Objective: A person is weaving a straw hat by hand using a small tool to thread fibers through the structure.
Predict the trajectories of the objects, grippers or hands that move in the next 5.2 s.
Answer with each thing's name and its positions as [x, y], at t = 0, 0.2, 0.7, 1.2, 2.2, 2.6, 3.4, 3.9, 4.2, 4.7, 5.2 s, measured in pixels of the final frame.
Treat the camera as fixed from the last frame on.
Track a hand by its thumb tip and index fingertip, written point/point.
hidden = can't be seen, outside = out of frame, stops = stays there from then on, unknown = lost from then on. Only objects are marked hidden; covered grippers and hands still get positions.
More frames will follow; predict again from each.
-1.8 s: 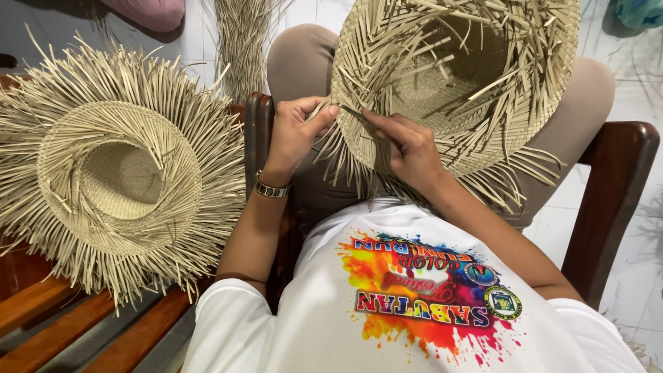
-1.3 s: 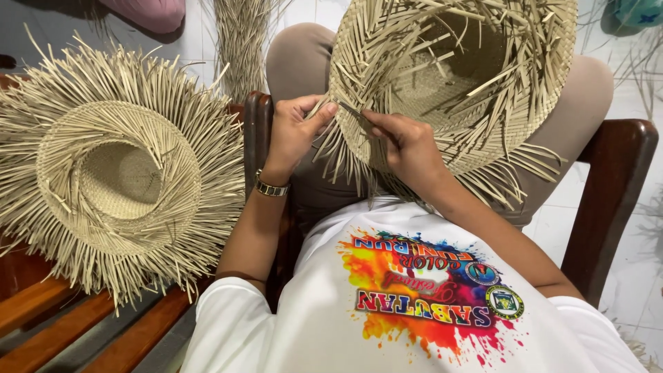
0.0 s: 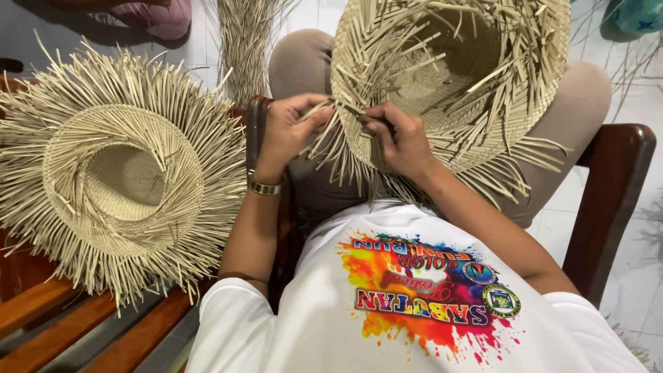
thin metal weaving tool: [359, 113] [362, 109] [360, 110] [361, 109] [362, 108] [359, 110] [367, 118] [382, 123] [390, 139] [392, 136] [423, 100]
left hand: [335, 108]/[336, 99] [296, 90]/[319, 99] [328, 98]/[326, 98] [329, 97]/[325, 93] [312, 100]/[319, 103] [344, 94]/[343, 90] [343, 94]/[344, 96] [338, 92]/[338, 88] [336, 94]/[336, 87] [335, 97]/[335, 93] [337, 99]/[337, 93]
right hand: [368, 121]/[362, 115] [370, 119]/[366, 112] [369, 119]/[364, 113] [370, 119]/[364, 113] [369, 118]/[362, 112] [367, 121]/[362, 113] [371, 134]/[367, 120] [388, 136]/[387, 128] [392, 150]/[392, 137] [388, 145]/[388, 126] [402, 99]/[416, 97]

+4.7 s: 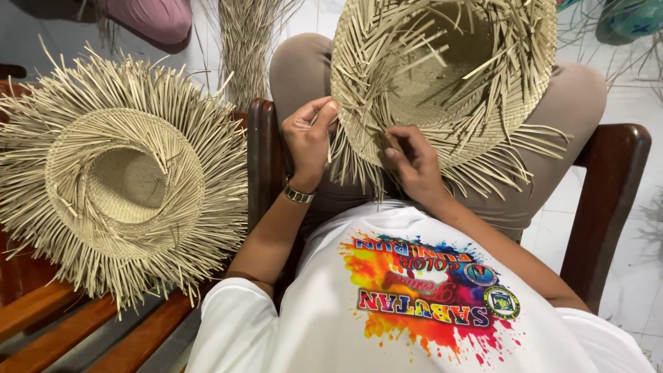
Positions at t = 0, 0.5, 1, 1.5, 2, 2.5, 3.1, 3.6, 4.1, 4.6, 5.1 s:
woven straw hat with partly tucked brim: [442, 66] [443, 66] [449, 90] [450, 96] [447, 95] [448, 96] [450, 94] [449, 86] stops
thin metal weaving tool: [391, 138] [420, 103] [403, 130] [405, 130] [404, 136] [403, 139] [402, 136] [405, 148] [364, 119] [367, 123] [367, 124]
left hand: [335, 100]/[334, 96] [336, 102]/[336, 96] [336, 66]/[341, 81] [350, 82]/[335, 101] [346, 60]/[347, 65] [362, 49]/[358, 55] [285, 118]/[285, 97] [335, 111]/[334, 100] [337, 109]/[335, 98] [335, 102]/[336, 95] [336, 101]/[337, 95]
right hand: [387, 147]/[387, 128] [400, 101]/[414, 100] [401, 142]/[414, 136] [402, 149]/[419, 156] [400, 154]/[416, 160] [400, 156]/[412, 160] [402, 156]/[413, 159] [400, 163]/[411, 154] [382, 136]/[371, 115] [377, 142]/[368, 121] [378, 142]/[370, 121]

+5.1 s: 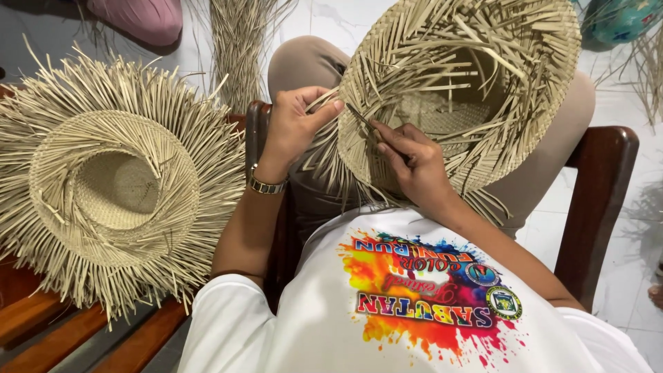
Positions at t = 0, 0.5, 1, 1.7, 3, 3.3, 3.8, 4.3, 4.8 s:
left hand: [341, 105]/[342, 99] [341, 103]/[345, 100] [342, 104]/[343, 99] [345, 106]/[346, 103] [343, 112]/[354, 119] [342, 111]/[353, 116] [317, 115]/[343, 106] [347, 131]/[347, 125] [327, 116]/[328, 111]
right hand: [382, 146]/[374, 124] [384, 145]/[376, 124] [384, 144]/[378, 125] [370, 147]/[372, 122] [379, 141]/[378, 124] [374, 147]/[373, 123] [372, 140]/[377, 123] stops

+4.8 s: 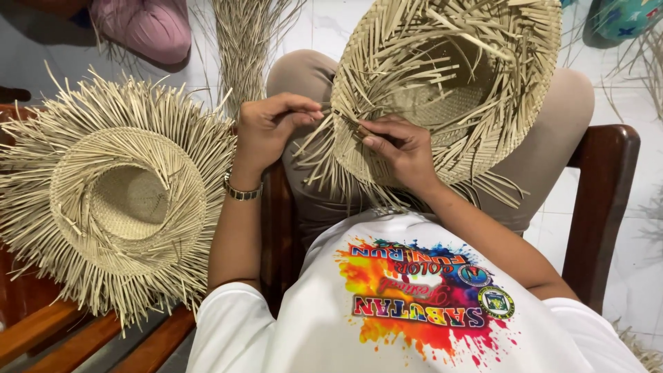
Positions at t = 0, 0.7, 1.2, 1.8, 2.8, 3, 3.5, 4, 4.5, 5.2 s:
thin metal weaving tool: [354, 121] [353, 121] [352, 121] [352, 120] [359, 142] [355, 122] [359, 124] [354, 119] [357, 120] [366, 130]
left hand: [319, 115]/[320, 111] [331, 107]/[327, 109] [328, 106]/[326, 107] [332, 118]/[328, 104] [330, 108]/[326, 108] [328, 105]/[326, 105] [331, 105]/[333, 111] stops
right hand: [363, 139]/[363, 122] [363, 138]/[363, 123] [362, 140]/[361, 125] [362, 140]/[361, 123] [365, 138]/[351, 134] [363, 141]/[357, 125] [367, 137]/[360, 123] [375, 136]/[356, 121] [384, 134]/[361, 123] [391, 150]/[378, 137]

